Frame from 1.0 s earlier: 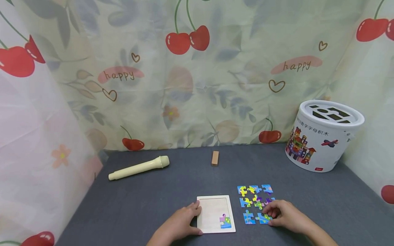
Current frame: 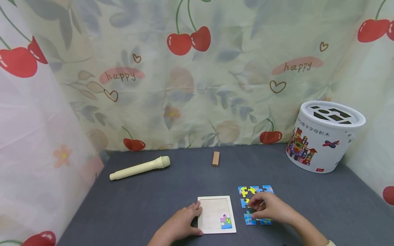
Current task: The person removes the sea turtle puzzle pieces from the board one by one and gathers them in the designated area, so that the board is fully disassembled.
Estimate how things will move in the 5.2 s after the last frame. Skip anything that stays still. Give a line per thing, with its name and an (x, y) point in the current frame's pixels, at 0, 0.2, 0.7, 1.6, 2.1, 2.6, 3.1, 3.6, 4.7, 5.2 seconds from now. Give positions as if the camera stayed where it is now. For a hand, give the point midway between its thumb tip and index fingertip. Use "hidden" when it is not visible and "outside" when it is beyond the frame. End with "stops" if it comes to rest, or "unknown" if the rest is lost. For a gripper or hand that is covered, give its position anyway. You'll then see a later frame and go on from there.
pink, green and blue corner puzzle piece: (227, 222) (227, 222) (227, 222) (226, 222) (227, 221) (245, 218) (262, 217) (276, 216) (279, 218) (279, 219)
right hand: (247, 209) (241, 208) (228, 214) (223, 213) (226, 212) (242, 209) (258, 206) (271, 205) (275, 212) (275, 216)

